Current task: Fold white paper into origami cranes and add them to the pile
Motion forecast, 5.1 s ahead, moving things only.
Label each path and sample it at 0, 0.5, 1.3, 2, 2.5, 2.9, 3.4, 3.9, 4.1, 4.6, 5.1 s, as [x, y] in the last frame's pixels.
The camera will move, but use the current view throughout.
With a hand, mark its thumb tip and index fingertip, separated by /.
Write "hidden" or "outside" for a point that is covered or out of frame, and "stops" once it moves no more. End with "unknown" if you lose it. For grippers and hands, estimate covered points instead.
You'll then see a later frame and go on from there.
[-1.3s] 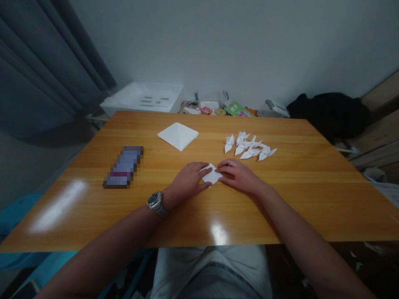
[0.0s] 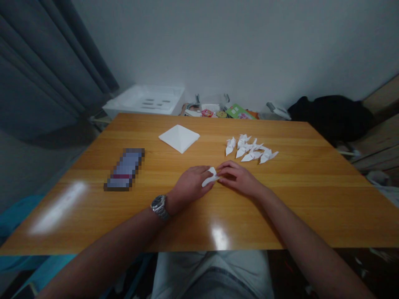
left hand: [214, 183]/[214, 175] [213, 185]/[216, 178] [215, 197]/[221, 188] [217, 199]/[224, 187] [217, 199]/[222, 188] [216, 199]/[222, 188] [217, 199]/[223, 188] [217, 202]/[223, 190] [216, 204]/[222, 194] [217, 205]/[225, 191] [217, 205]/[223, 195]
right hand: [220, 179]/[216, 178] [223, 176]/[221, 176] [225, 173]/[223, 172] [221, 172]/[223, 172] stops

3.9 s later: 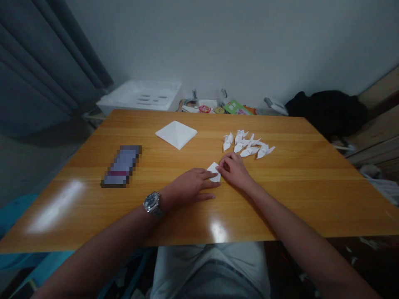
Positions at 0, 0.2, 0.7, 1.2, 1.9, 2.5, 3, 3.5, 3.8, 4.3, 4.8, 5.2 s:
right hand: [218, 167]/[221, 168] [218, 167]/[221, 168] [218, 167]/[221, 168] [218, 167]/[221, 168] [218, 167]/[221, 167] [220, 171]/[223, 167] [220, 165]/[222, 165] [221, 165]/[222, 165] [218, 180]/[224, 169] [221, 166]/[224, 167] stops

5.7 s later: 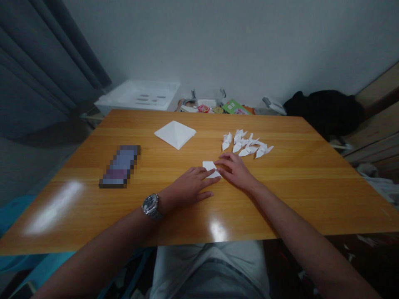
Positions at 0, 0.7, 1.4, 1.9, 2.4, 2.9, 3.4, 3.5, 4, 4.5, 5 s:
left hand: [213, 195]/[220, 179] [208, 184]/[211, 169] [209, 181]/[211, 171] [209, 181]/[211, 173] [209, 180]/[212, 173] [209, 175]/[208, 173] [207, 171]/[206, 171] [207, 170]/[206, 170] [207, 171]/[208, 170] [211, 180]/[211, 171] [211, 180]/[210, 171]
right hand: [218, 169]/[215, 164] [218, 169]/[214, 164] [216, 174]/[211, 172] [215, 175]/[210, 173] [213, 179]/[210, 178] [214, 178]/[209, 178] [215, 175]/[208, 171] [215, 175]/[208, 172] [215, 173]/[209, 172] [217, 172]/[211, 168] [220, 178]/[214, 167]

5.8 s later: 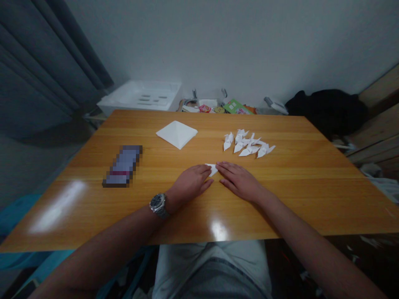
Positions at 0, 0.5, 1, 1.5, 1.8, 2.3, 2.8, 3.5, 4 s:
right hand: [222, 181]/[215, 167] [230, 172]/[222, 164] [228, 173]/[220, 166] [224, 180]/[217, 168] [224, 178]/[215, 167] [225, 175]/[218, 165] [224, 179]/[218, 166] [228, 172]/[221, 162] [227, 173]/[221, 161]

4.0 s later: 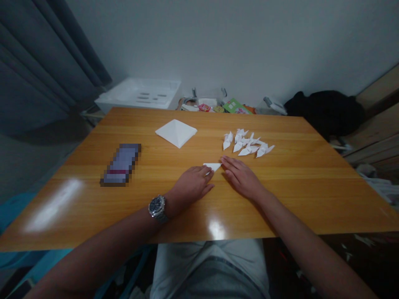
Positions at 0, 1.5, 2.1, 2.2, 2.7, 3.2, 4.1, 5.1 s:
right hand: [226, 172]/[220, 160] [227, 172]/[220, 161] [220, 181]/[214, 165] [219, 182]/[214, 165] [218, 183]/[213, 168] [223, 177]/[215, 166] [227, 173]/[221, 161] [220, 184]/[211, 176]

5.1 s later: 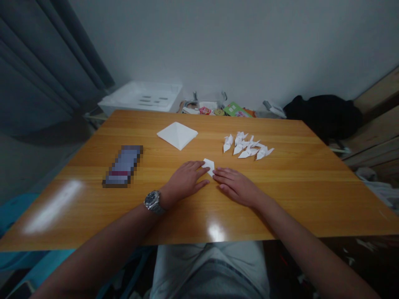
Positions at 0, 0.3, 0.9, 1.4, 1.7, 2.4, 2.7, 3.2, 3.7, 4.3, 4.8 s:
left hand: [209, 181]/[210, 169] [208, 181]/[210, 169] [208, 180]/[210, 170] [206, 171]/[204, 163] [205, 172]/[205, 162] [205, 172]/[205, 162] [206, 173]/[206, 163] [206, 167]/[206, 159] [208, 166]/[207, 165] stops
right hand: [220, 186]/[211, 178] [220, 177]/[212, 174] [212, 166]/[210, 162] [212, 167]/[211, 164] [212, 167]/[210, 163] [212, 168]/[208, 164] [213, 169]/[210, 164] [212, 166]/[211, 162] [212, 165]/[213, 165] stops

